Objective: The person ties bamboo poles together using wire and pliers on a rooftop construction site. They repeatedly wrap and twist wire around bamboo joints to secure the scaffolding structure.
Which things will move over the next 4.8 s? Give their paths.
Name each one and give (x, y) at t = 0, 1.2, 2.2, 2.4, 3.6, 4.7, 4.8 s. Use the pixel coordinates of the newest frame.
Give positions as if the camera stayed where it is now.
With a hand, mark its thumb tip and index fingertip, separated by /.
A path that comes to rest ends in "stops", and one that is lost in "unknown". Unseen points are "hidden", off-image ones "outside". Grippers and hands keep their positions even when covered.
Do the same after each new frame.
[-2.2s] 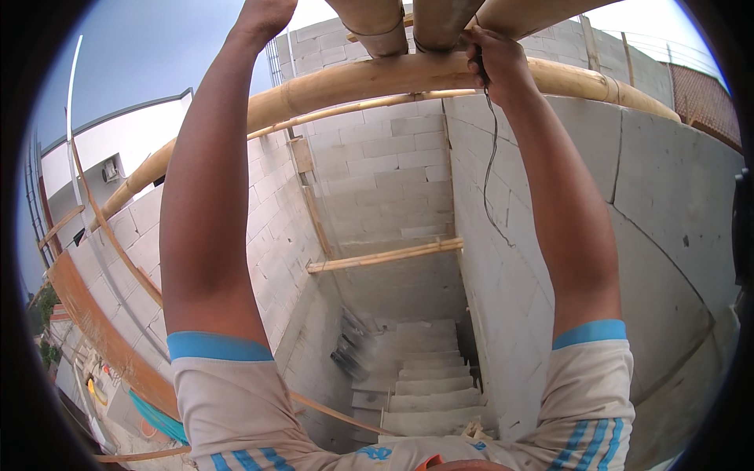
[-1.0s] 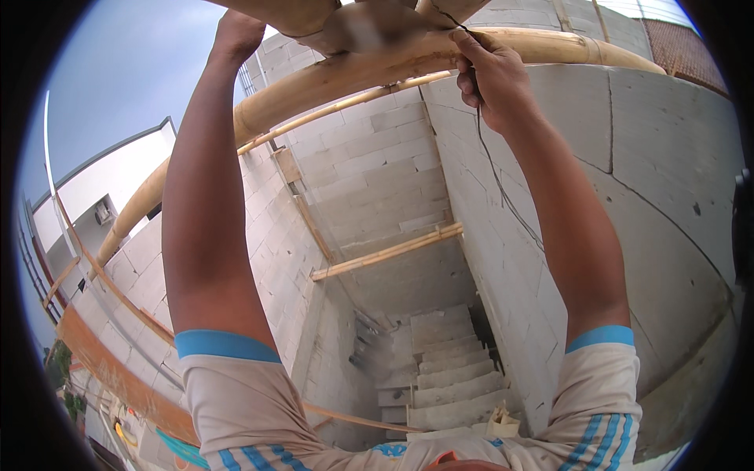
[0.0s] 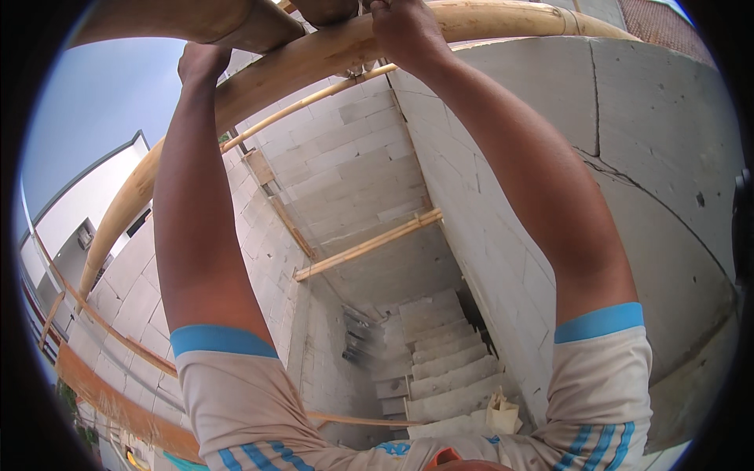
thin dark tie wire: hidden (323, 102) (315, 106) (362, 86) (295, 134) (309, 120) (328, 119)
left hand: (227, 26)/(209, 21) (239, 85)/(240, 86) (224, 51)/(217, 53) (203, 48)/(199, 54) (314, 151)/(322, 145) (333, 141)/(346, 133) (335, 125)/(347, 119)
right hand: outside/(375, 3) (305, 121)/(304, 132) (296, 112)/(297, 119) (330, 108)/(334, 114) (393, 21)/(392, 28) (368, 35)/(366, 47) (361, 42)/(361, 58)

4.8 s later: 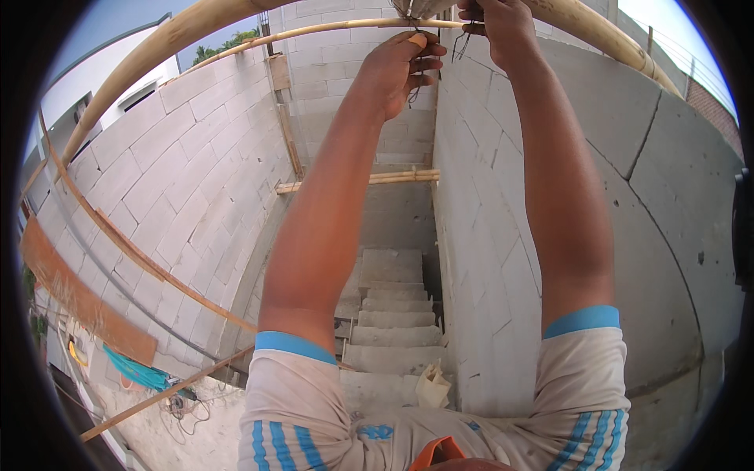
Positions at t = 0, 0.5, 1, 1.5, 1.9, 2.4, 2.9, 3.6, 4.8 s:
thin dark tie wire: (418, 31) (471, 19) (480, 14) (454, 3) outside (460, 5) (477, 7) (431, 2) hidden
left hand: (421, 39)/(432, 40) (468, 3)/(475, 17) (460, 4)/(469, 17) (456, 2)/(461, 15) outside/(470, 12) (445, 13)/(443, 17) (472, 23)/(478, 28) (384, 206)/(383, 194) (329, 429)/(324, 424)
right hand: outside (480, 1)/(482, 18) (501, 12)/(497, 14) outside (440, 14)/(430, 13) (472, 12)/(460, 28) (478, 29)/(467, 32) (405, 302)/(403, 291) outside

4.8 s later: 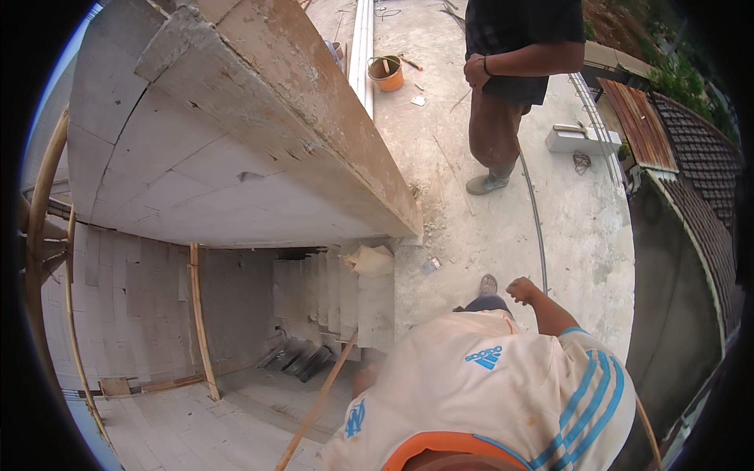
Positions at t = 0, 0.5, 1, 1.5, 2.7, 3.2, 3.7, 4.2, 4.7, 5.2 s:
left hand: (375, 368)/(372, 372) (400, 324)/(402, 330) (398, 272)/(397, 277) (403, 267)/(405, 272) (441, 292)/(447, 297) (396, 285)/(398, 291) (469, 311)/(469, 313) (458, 316)/(458, 322) (478, 260)/(474, 267) (534, 205)/(529, 215)
right hand: (508, 293)/(509, 293) (556, 261)/(555, 264) (541, 244)/(541, 247) (529, 199)/(529, 205) (535, 187)/(536, 191) (518, 194)/(517, 197) (533, 176)/(533, 175) (567, 213)/(568, 214) (592, 273)/(589, 274) (629, 202)/(627, 207)

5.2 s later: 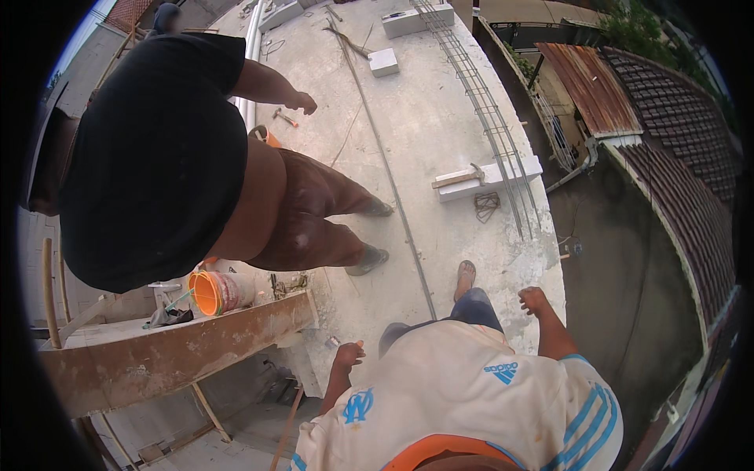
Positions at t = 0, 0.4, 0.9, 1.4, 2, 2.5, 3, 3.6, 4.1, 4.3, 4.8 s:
left hand: (361, 343)/(361, 348) (371, 328)/(371, 333) (372, 272)/(371, 277) (334, 151)/(333, 151) (388, 155)/(395, 163) (316, 115)/(322, 123) (304, 107)/(312, 110) (305, 90)/(310, 89) (279, 92)/(283, 90) (291, 78)/(295, 75) (294, 102)/(299, 99)
right hand: (519, 294)/(518, 295) (521, 234)/(521, 237) (502, 213)/(502, 217) (461, 138)/(462, 143) (427, 50)/(431, 55) (371, 32)/(375, 37) (321, 31)/(326, 34) (275, 45)/(279, 48) (252, 57)/(256, 59) (242, 70)/(245, 70) (239, 104)/(243, 104)

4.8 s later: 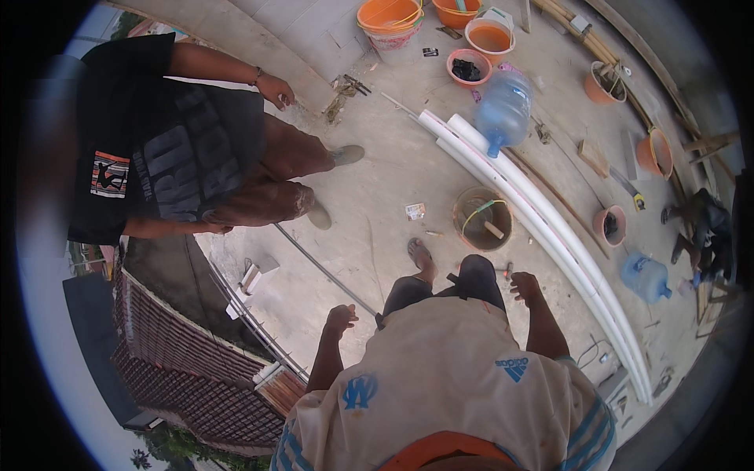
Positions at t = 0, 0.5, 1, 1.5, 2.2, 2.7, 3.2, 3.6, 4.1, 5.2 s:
long black-handled pliers: (356, 86) (356, 86) (356, 86) (354, 86) (385, 90) (561, 117) (374, 46) (318, 42) (406, 76) hidden
left hand: (355, 308)/(355, 313) (350, 245)/(350, 254) (380, 173)/(369, 174) (369, 169)/(356, 172) (368, 179)/(362, 180) (351, 153)/(349, 155) (356, 65)/(360, 76) (325, 41)/(333, 48) (299, 94)/(306, 99) (274, 194)/(284, 198)
right hand: (513, 276)/(512, 278) (472, 213)/(475, 211) (413, 111)/(419, 110) (363, 101)/(371, 94) (386, 110)/(383, 117) (547, 147)/(544, 152) (404, 77)/(399, 82) (347, 68)/(352, 68) (426, 93)/(428, 94) (326, 69)/(332, 71)

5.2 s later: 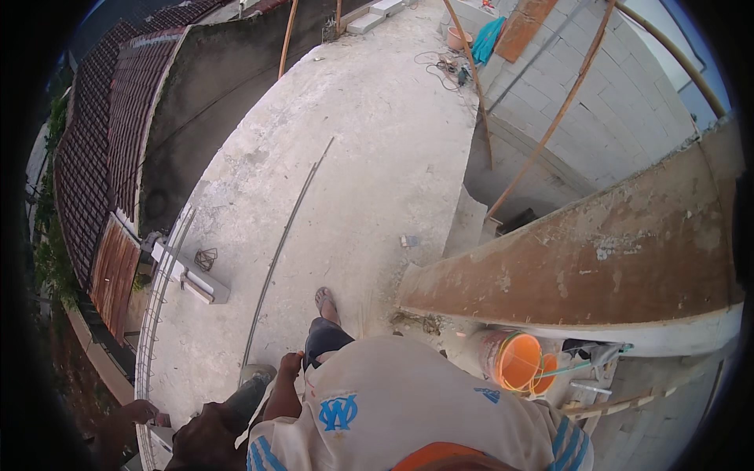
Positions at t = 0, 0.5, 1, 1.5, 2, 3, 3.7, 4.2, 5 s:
long black-handled pliers: hidden hidden hidden hidden (443, 223) (703, 194) hidden (729, 190) (726, 188)
left hand: (298, 351)/(299, 362) (260, 231)/(260, 234) (301, 191)/(298, 198) (357, 125)/(354, 128) (407, 105)/(402, 110) (427, 104)/(431, 107) (466, 123)/(460, 124) (494, 126)/(489, 127) (736, 187)/(735, 196)
right hand: (449, 367)/(447, 367) (407, 328)/(406, 331) (424, 243)/(422, 247) (410, 237)/(407, 242) (433, 218)/(436, 223) (684, 191)/(704, 206) unknown

